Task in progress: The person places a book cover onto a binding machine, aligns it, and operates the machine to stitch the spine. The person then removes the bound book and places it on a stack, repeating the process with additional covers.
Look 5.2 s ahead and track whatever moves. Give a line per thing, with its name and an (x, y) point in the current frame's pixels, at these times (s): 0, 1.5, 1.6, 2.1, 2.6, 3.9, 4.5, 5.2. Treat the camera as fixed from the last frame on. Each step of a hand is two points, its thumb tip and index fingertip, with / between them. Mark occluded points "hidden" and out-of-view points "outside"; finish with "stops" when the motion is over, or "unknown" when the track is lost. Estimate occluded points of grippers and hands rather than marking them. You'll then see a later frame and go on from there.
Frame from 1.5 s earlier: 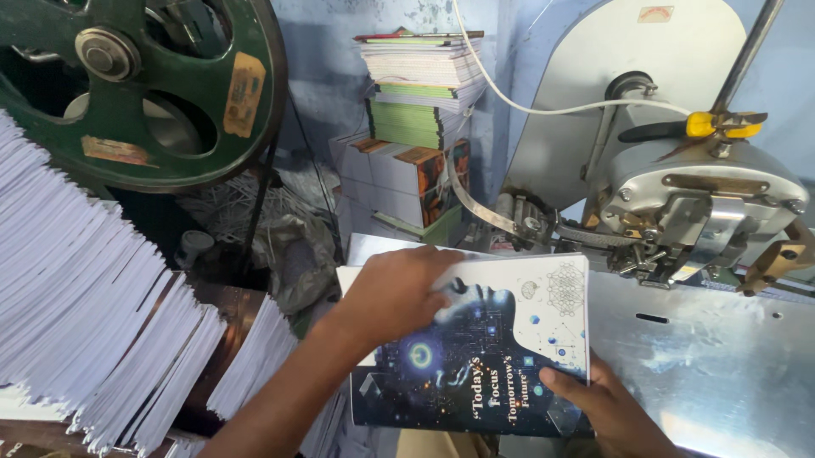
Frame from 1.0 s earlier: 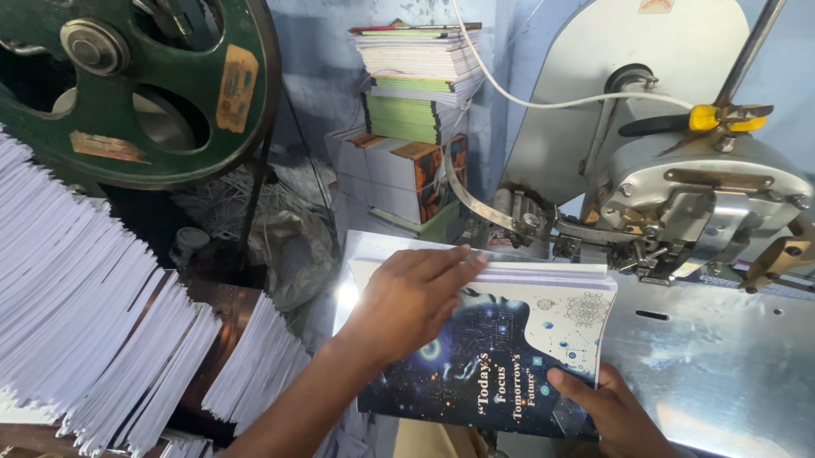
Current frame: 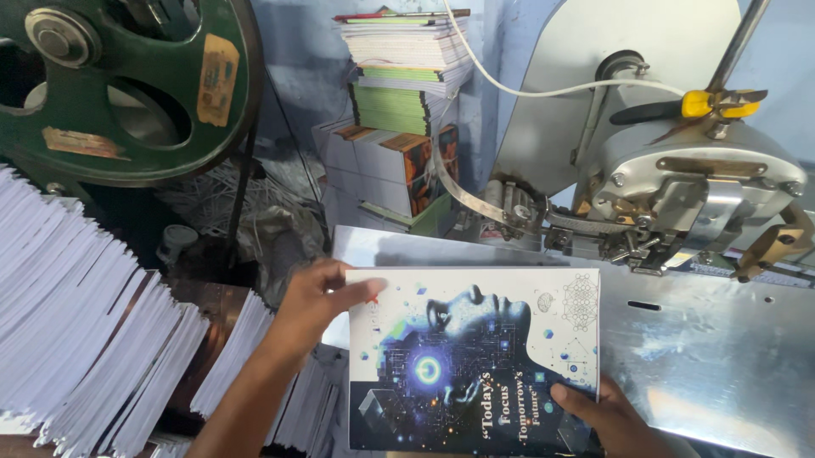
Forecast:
dark blue notebook with a futuristic face cover: (474, 360) (477, 357) (477, 357) (466, 371) (411, 331) (311, 323) (298, 264) (347, 248)
left hand: (378, 288)/(369, 294) (386, 424)/(393, 421) (386, 427)/(396, 425) outside (398, 409)/(384, 386) (181, 257)/(191, 244) (177, 276)/(193, 260) (258, 231)/(268, 220)
right hand: (556, 383)/(551, 371) (575, 366)/(544, 352) (572, 366)/(544, 355) (570, 357)/(541, 341) (567, 303)/(502, 341) (475, 324)/(452, 307) (420, 308)/(402, 289) (437, 279)/(423, 266)

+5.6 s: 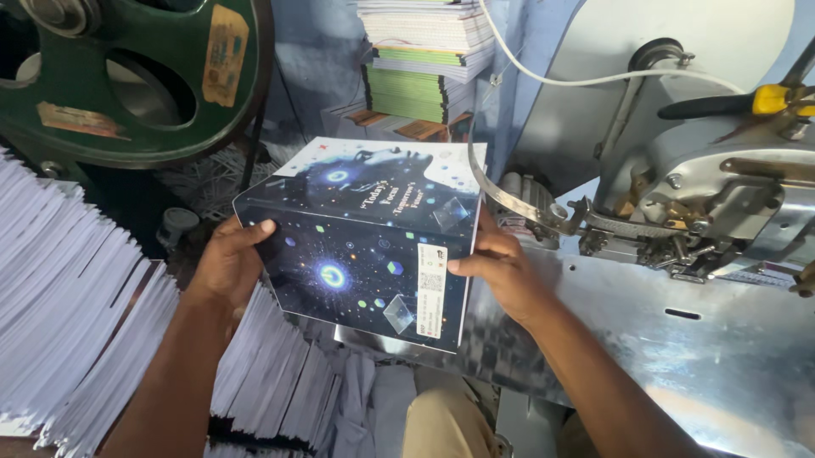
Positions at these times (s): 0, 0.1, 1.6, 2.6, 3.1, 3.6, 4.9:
dark blue notebook with a futuristic face cover: (364, 235) (363, 233) (417, 308) (490, 325) (536, 331) (581, 335) (601, 336)
left hand: (272, 225)/(281, 208) (270, 222)/(280, 203) (361, 234)/(339, 209) (430, 250)/(406, 224) (470, 256)/(443, 231) (508, 257)/(482, 229) (522, 265)/(498, 235)
right hand: (456, 269)/(442, 255) (455, 268)/(442, 251) (505, 271)/(516, 302) (593, 287)/(607, 323) (644, 293)/(649, 328) (691, 295)/(693, 329) (709, 310)/(719, 267)

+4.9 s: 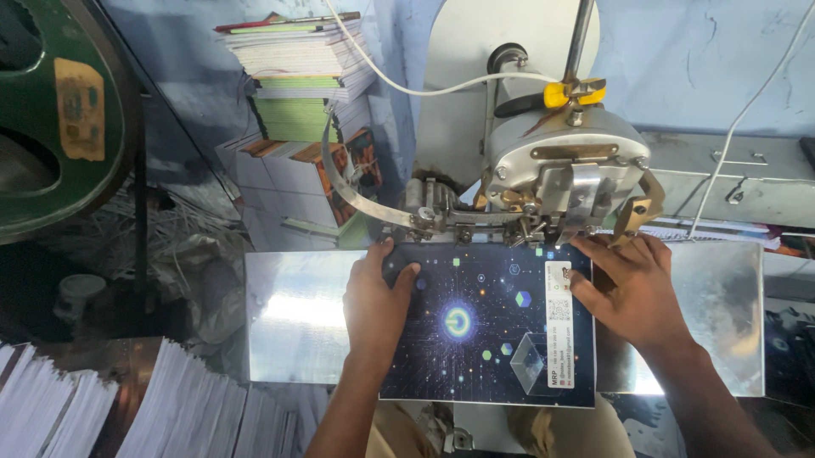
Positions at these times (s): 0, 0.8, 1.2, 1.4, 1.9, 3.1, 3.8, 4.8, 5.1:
dark blue notebook with a futuristic face cover: (489, 323) (502, 323) (534, 326) (539, 326) (553, 326) (566, 325) (602, 324) (629, 322) (632, 321)
left hand: (413, 269)/(388, 244) (425, 279)/(406, 248) (457, 280)/(438, 251) (463, 281)/(442, 250) (478, 287)/(456, 252) (480, 291)/(467, 258) (519, 292)/(505, 255) (539, 295)/(528, 255) (541, 294)/(530, 254)
right hand: (573, 282)/(576, 242) (582, 278)/(581, 234) (580, 284)/(581, 238) (584, 284)/(586, 239) (598, 282)/(600, 237) (608, 278)/(618, 240) (584, 282)/(583, 239) (611, 279)/(613, 239) (615, 279)/(615, 239)

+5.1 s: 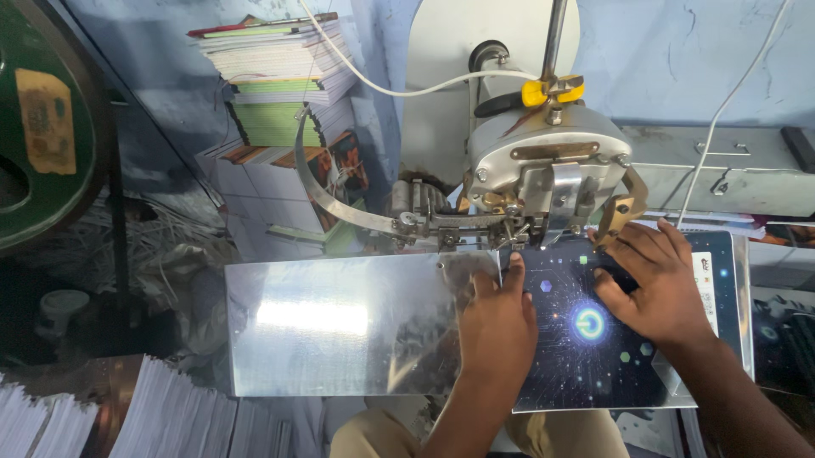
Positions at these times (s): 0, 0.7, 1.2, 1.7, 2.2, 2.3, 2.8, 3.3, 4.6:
dark blue notebook with a futuristic face cover: (618, 322) (619, 325) (625, 326) (643, 318) (670, 309) (677, 309) (757, 290) outside (704, 262)
left hand: (526, 297)/(514, 257) (527, 303)/(515, 260) (533, 308)/(521, 259) (541, 313)/(534, 268) (550, 318)/(553, 275) (562, 316)/(560, 270) (613, 348)/(601, 288) (668, 359)/(658, 304) (713, 300)/(721, 296)
right hand: (599, 279)/(599, 238) (602, 283)/(602, 243) (639, 297)/(628, 233) (662, 283)/(654, 239) (710, 256)/(716, 249) (721, 256)/(730, 243) outside outside (721, 325)/(725, 290)

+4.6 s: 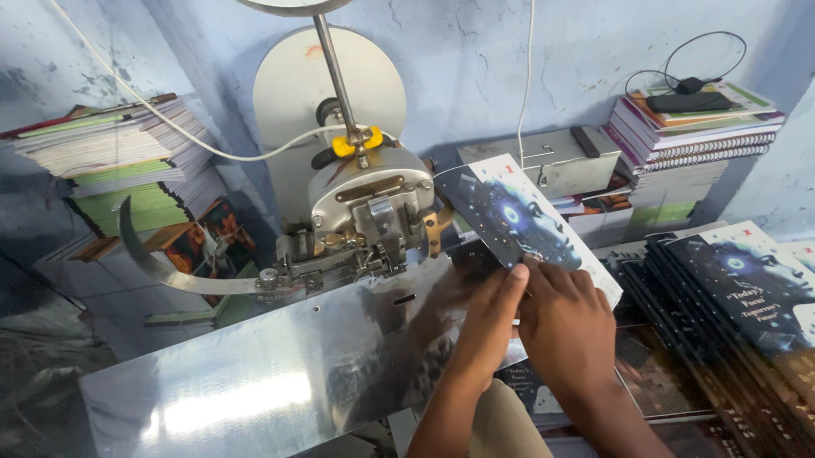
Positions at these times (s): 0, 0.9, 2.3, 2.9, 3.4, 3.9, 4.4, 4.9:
dark blue notebook with a futuristic face cover: (528, 242) (544, 268) (665, 250) (672, 285) (603, 308) (599, 275) stops
left hand: (518, 274)/(534, 268) (499, 274)/(516, 276) (485, 282)/(481, 272) (482, 289)/(479, 273) stops
right hand: (530, 292)/(527, 263) (580, 324)/(591, 332) (697, 317)/(696, 304) (694, 344)/(690, 339) (607, 348)/(605, 350) (593, 347)/(602, 361) (621, 306)/(620, 320) (570, 234)/(585, 215)

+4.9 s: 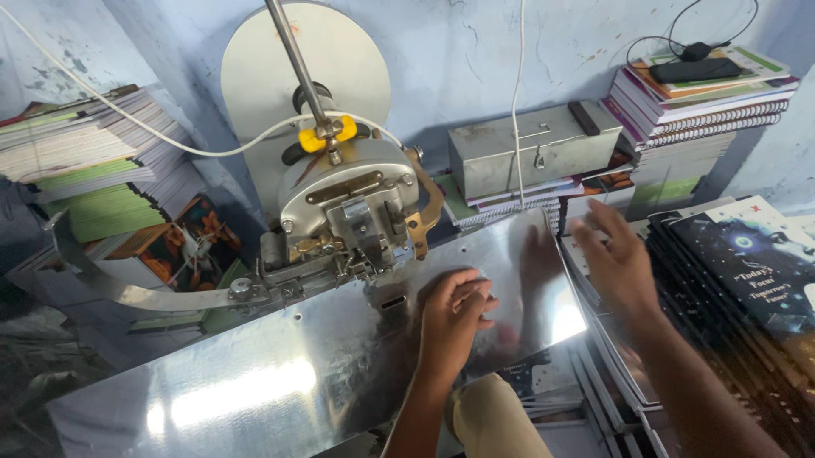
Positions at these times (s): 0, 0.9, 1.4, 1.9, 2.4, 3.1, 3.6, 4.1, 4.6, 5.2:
left hand: (480, 291)/(478, 275) (482, 300)/(479, 275) (360, 336)/(364, 317) (293, 351)/(281, 326) (271, 363)/(257, 331) (224, 398)/(196, 357) (227, 399)/(200, 359) (225, 403)/(196, 360) (223, 422)/(196, 372) outside
right hand: (576, 227)/(593, 204) (454, 248)/(459, 237) (458, 247)/(461, 234) (460, 250)/(465, 238) (462, 250)/(469, 238) (428, 298)/(427, 264) (357, 361)/(332, 332) (269, 372)/(248, 330) (259, 370)/(243, 320) (260, 368)/(245, 320)

